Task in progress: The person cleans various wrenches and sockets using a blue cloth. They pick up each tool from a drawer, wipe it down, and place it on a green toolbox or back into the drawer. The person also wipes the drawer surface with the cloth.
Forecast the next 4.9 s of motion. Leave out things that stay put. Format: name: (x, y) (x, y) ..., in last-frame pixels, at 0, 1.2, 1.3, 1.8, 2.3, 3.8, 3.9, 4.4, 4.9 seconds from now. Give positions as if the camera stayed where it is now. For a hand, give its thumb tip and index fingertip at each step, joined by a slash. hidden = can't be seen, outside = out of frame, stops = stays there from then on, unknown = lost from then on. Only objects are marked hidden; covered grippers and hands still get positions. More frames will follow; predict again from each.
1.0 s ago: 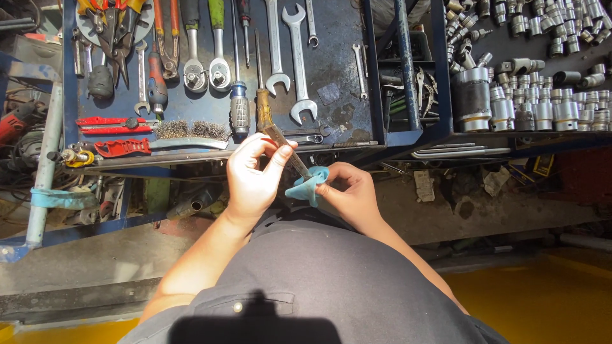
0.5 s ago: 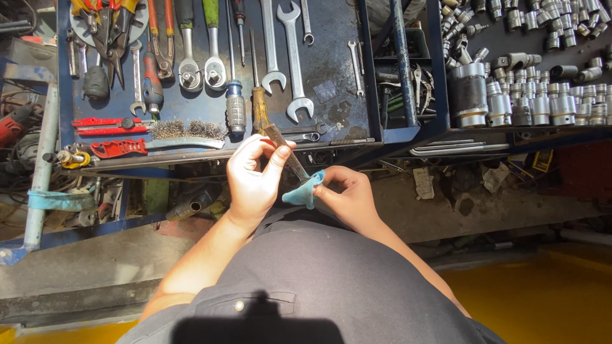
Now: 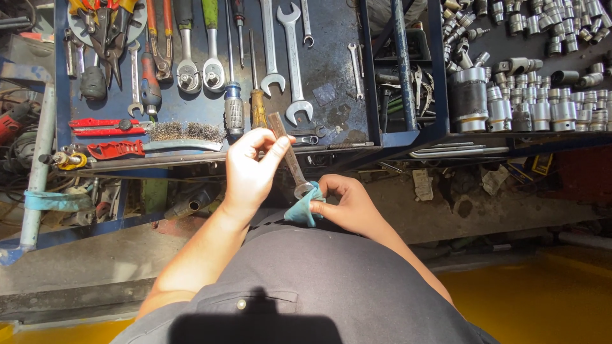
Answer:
rusty single-ended wrench: (289, 155) (242, 163) (238, 163) (229, 157) (224, 165) (225, 168) (225, 168) (220, 168) (219, 168)
blue cloth: (304, 207) (352, 102) (349, 102) (348, 94) (349, 89) (352, 78) (351, 78) (348, 79) (328, 81)
large silver open-end wrench: (294, 63) (283, 64) (283, 64) (281, 49) (287, 43) (291, 33) stops
left hand: (286, 141)/(285, 149) (243, 139)/(248, 147) (237, 140)/(243, 147) (229, 142)/(234, 149) (222, 143)/(228, 149) (224, 146)/(230, 152) (223, 145)/(229, 152) (220, 147)/(225, 153) (217, 146)/(223, 153)
right hand: (311, 207)/(321, 202) (300, 127)/(283, 103) (298, 123)/(283, 103) (296, 103)/(285, 87) (300, 96)/(290, 75) (300, 80)/(291, 60) (298, 80)/(289, 61) (295, 76)/(286, 59) (272, 86)/(268, 75)

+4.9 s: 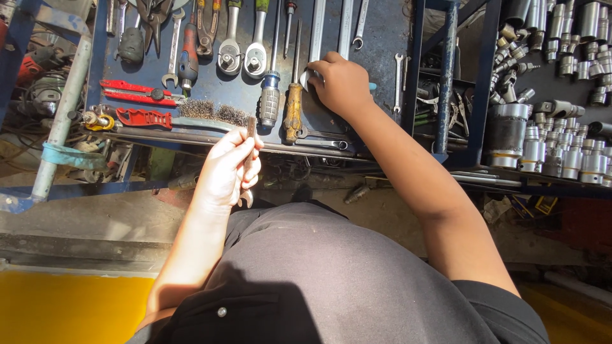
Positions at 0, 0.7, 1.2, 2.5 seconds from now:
rusty single-ended wrench: (249, 161) (250, 161) (329, 149) (325, 42)
blue cloth: (372, 87) (364, 140) hidden (356, 106)
left hand: (251, 138)/(256, 146) (252, 139)/(257, 146) (324, 126)/(329, 126) (298, 200)/(309, 200)
right hand: (313, 81)/(311, 69) (328, 75)/(334, 68) (347, 197)/(339, 184) (328, 59)/(330, 58)

